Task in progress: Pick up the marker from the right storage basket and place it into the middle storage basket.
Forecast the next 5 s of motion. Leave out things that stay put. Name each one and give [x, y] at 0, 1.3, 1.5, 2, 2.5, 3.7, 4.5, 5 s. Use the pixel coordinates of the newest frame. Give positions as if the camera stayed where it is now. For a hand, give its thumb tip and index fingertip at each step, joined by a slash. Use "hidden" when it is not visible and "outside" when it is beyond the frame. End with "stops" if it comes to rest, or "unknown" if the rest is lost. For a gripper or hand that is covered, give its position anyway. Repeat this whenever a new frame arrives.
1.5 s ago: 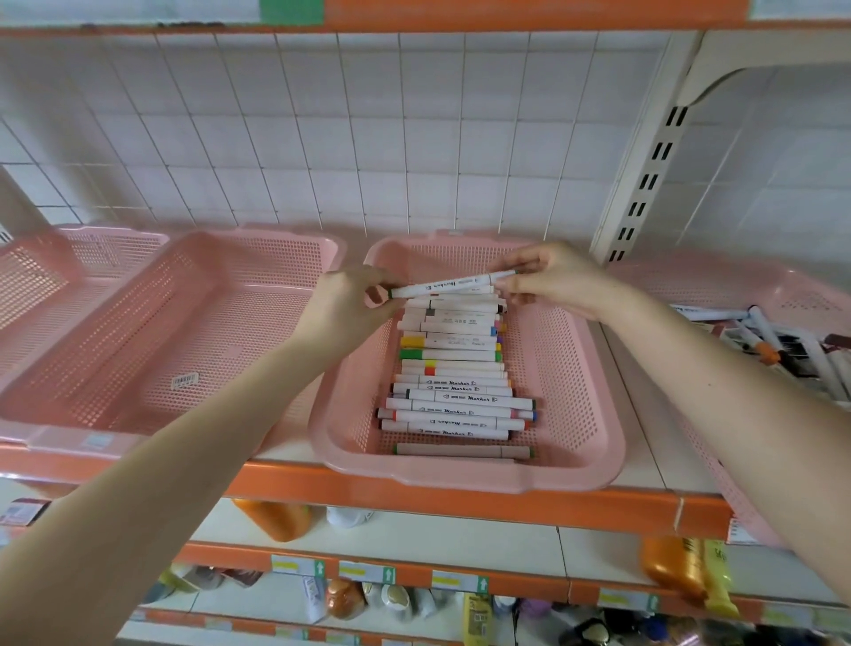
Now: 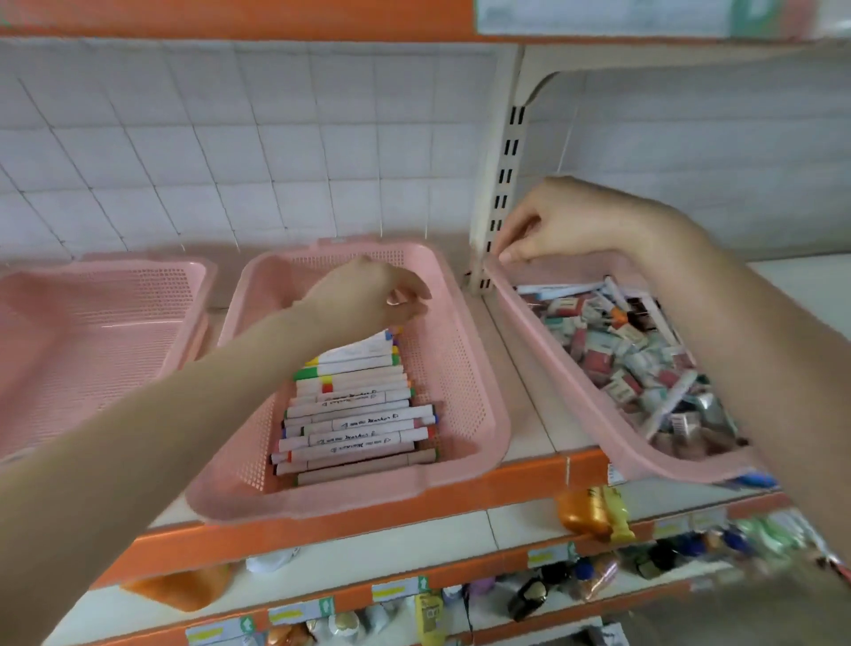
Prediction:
white marker with green tip: [669, 404] [669, 404] [669, 404] [669, 283] [371, 253] [292, 337] [299, 337] [310, 336]
white marker with black lettering: hidden [707, 344] [727, 345] [705, 278] [449, 274] [379, 309] [359, 419] [361, 407]
left hand: [423, 306]/[429, 300] [695, 402]/[702, 371] [691, 400]/[693, 376] [673, 263]/[669, 246] [375, 226]/[370, 215] [311, 315]/[306, 308] [312, 312]/[298, 301] [324, 311]/[315, 303]
right hand: [497, 263]/[485, 256] [711, 397]/[762, 413] [728, 380]/[771, 403] [713, 305]/[718, 294] [462, 288]/[466, 271] [399, 304]/[387, 306] [373, 413]/[371, 409] [376, 395]/[378, 388]

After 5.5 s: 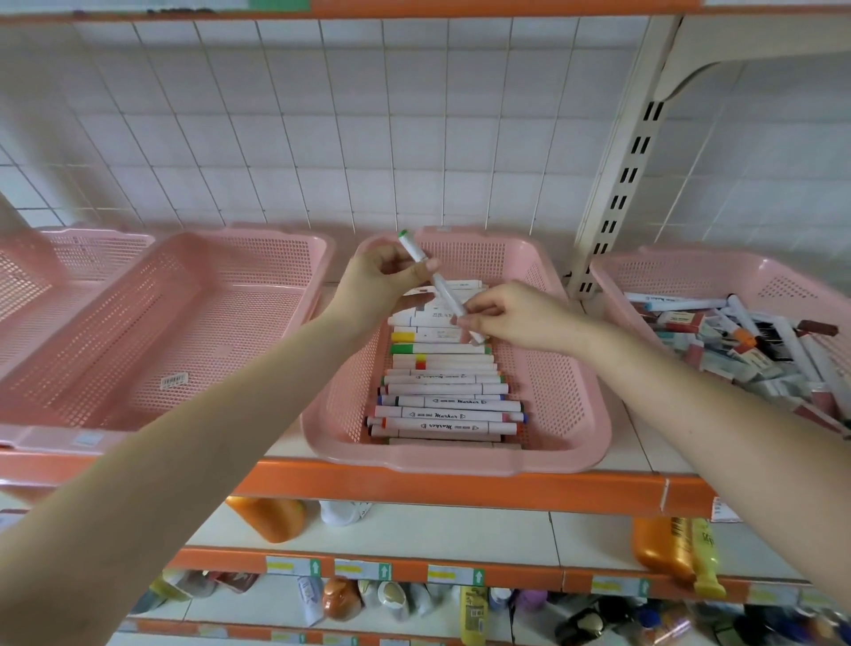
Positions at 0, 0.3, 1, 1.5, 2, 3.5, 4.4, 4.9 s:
white marker with green tip: [440, 286] [465, 291] [441, 371] [448, 377] hidden hidden hidden hidden
white marker with teal band: hidden hidden hidden hidden hidden [732, 272] [376, 253] [412, 265]
white marker with lilac band: hidden hidden hidden hidden hidden [798, 308] [427, 298] [438, 294]
left hand: [434, 266]/[433, 266] [413, 300]/[413, 284] [400, 371]/[404, 363] [408, 374]/[419, 369] [643, 304]/[673, 291] [660, 253]/[671, 247] [348, 272]/[355, 260] [383, 286]/[385, 272]
right hand: [455, 324]/[452, 331] [489, 306]/[489, 292] [477, 372]/[469, 362] [477, 364]/[475, 356] [787, 333]/[774, 323] [822, 354]/[819, 335] [455, 300]/[452, 294] [458, 239]/[455, 247]

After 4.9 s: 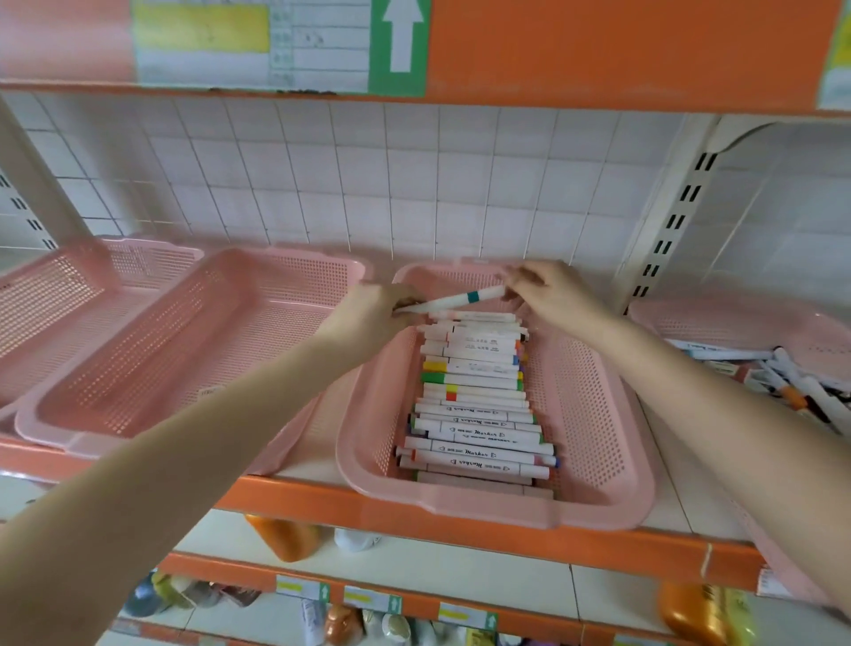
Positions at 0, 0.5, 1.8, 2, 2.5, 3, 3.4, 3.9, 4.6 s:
white marker with teal band: [455, 300] [501, 299] [490, 325] [488, 319] [475, 334] stops
white marker with black lettering: hidden hidden hidden hidden hidden hidden [727, 351] [751, 354] [772, 345]
white marker with peach band: hidden hidden hidden hidden hidden hidden hidden [824, 391] outside
left hand: [422, 317]/[424, 302] [460, 318]/[464, 328] [450, 323]/[452, 312] [446, 325]/[446, 314] [421, 321]/[433, 323] [472, 303]/[474, 294] [688, 325]/[700, 316] [715, 361]/[712, 356] [710, 352]/[701, 350]
right hand: [499, 275]/[494, 282] [526, 281]/[524, 254] [515, 342]/[501, 320] [532, 322]/[519, 304] [508, 332]/[505, 326] [581, 250]/[571, 241] [825, 347]/[819, 337] outside outside

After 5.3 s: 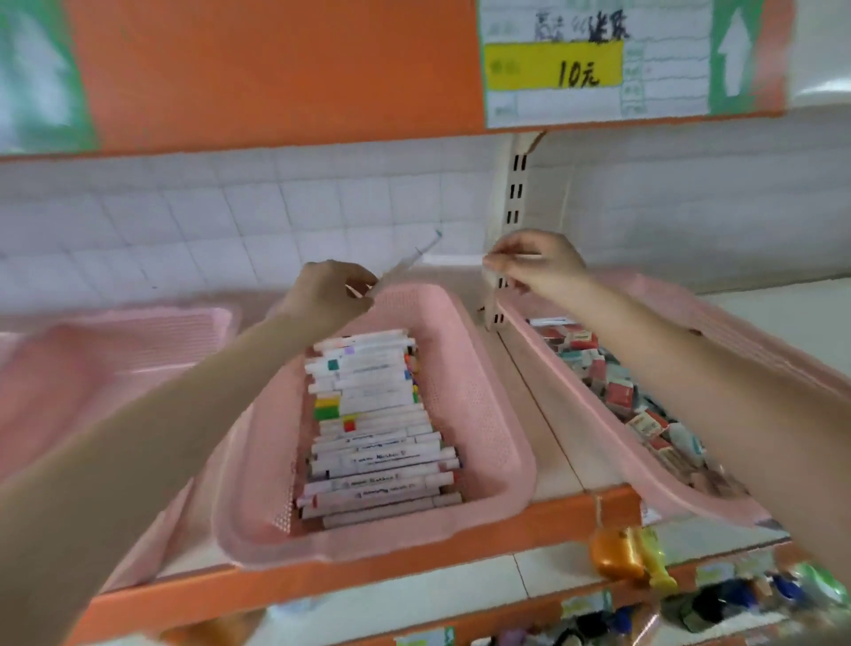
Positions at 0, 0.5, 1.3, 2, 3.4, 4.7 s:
white marker with black lettering: [403, 265] [369, 399] [358, 424] stops
white marker with peach band: [465, 260] [387, 318] [381, 357] [369, 347] [359, 374] hidden
left hand: [367, 295]/[378, 283] [321, 416]/[336, 400] [337, 352]/[341, 346] [326, 355]/[328, 354] [326, 377]/[331, 374] [363, 359]/[368, 354]
right hand: [484, 263]/[486, 258] [393, 315]/[386, 307] [375, 360]/[363, 351] [394, 341]/[381, 331] [386, 361]/[372, 364] [428, 310]/[421, 306]

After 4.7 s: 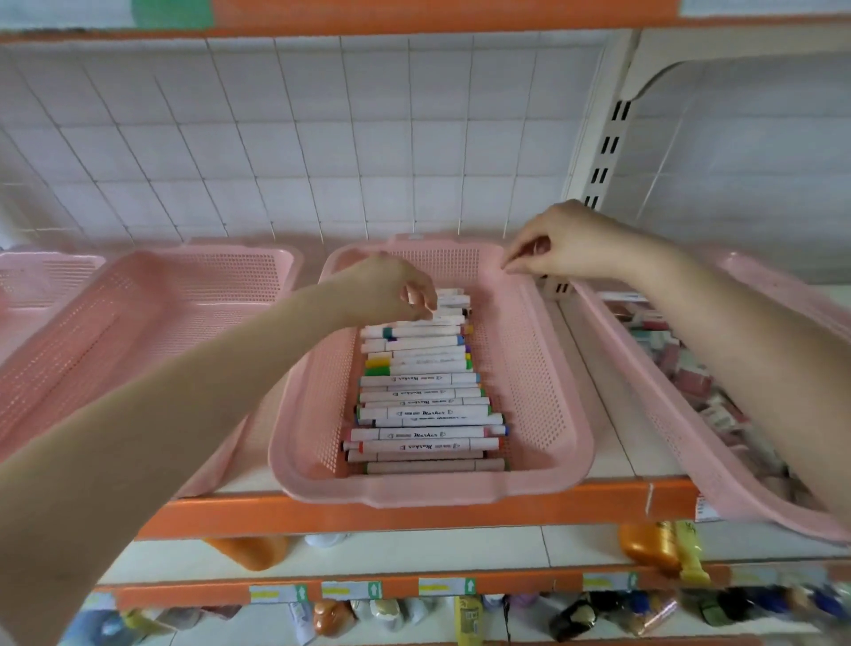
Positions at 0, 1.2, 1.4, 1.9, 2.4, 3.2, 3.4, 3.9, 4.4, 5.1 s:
white marker with black lettering: [620, 296] [681, 288] [680, 281] [707, 261] [578, 218] [425, 364] [432, 384] [422, 379] stops
white marker with black cap: hidden [728, 305] [724, 304] [751, 260] [626, 202] [434, 287] [446, 295] [449, 317] [458, 338] [423, 269]
left hand: [430, 314]/[434, 310] [621, 286]/[626, 294] [615, 285]/[619, 291] [644, 278]/[648, 281] [535, 238]/[548, 229] [397, 370]/[407, 355] [411, 384]/[423, 370] [405, 286]/[406, 271] [418, 308]/[422, 305] [377, 273]/[384, 270]
right hand: [504, 271]/[497, 266] [735, 330]/[757, 345] [738, 330]/[755, 341] [754, 297]/[760, 313] [644, 243]/[637, 227] [455, 273]/[449, 274] [465, 277]/[460, 277] [448, 275]/[444, 283] [421, 330]/[423, 324] [474, 266]/[460, 250]

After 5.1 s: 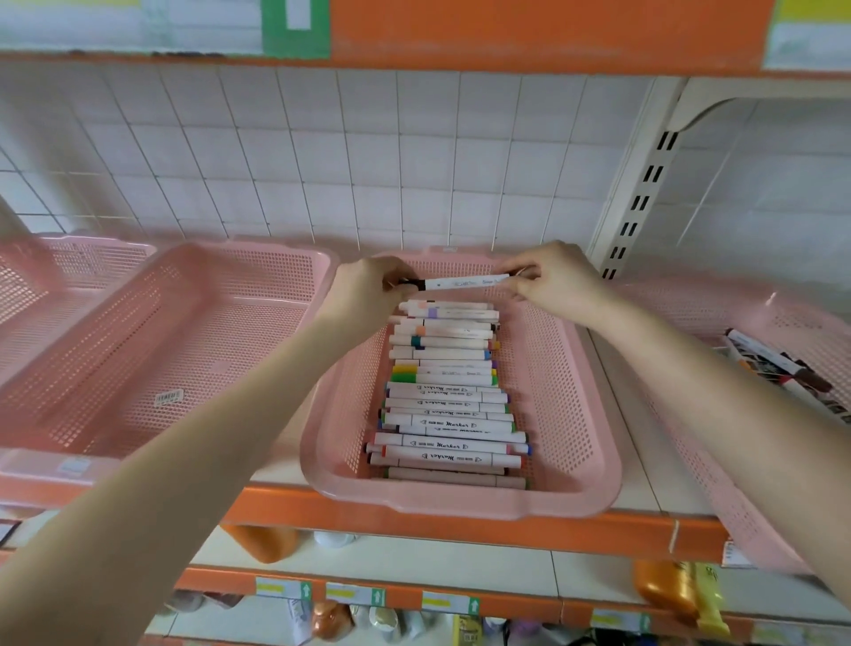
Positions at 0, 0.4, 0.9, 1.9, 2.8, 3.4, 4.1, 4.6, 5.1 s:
white marker with black cap: [455, 282] [447, 313] [454, 317] [454, 317] [454, 317] hidden hidden hidden hidden
white marker with brown cap: hidden hidden hidden [793, 363] [778, 369] [628, 281] [409, 296] [429, 287] [423, 293]
white marker with red tip: hidden hidden hidden [818, 408] outside [696, 283] [463, 276] [477, 305] [471, 327]
left hand: [408, 283]/[415, 280] [396, 304]/[404, 304] [456, 267]/[467, 256] [774, 347]/[787, 344] [757, 359]/[770, 361] [598, 279]/[610, 270] [403, 314]/[412, 288] [440, 290]/[435, 268] [434, 290]/[435, 279]
right hand: [503, 282]/[491, 266] [481, 311]/[479, 305] [532, 278]/[523, 270] outside/[850, 434] outside [734, 304]/[728, 286] [468, 274]/[471, 255] [473, 293]/[463, 277] [456, 316]/[452, 296]

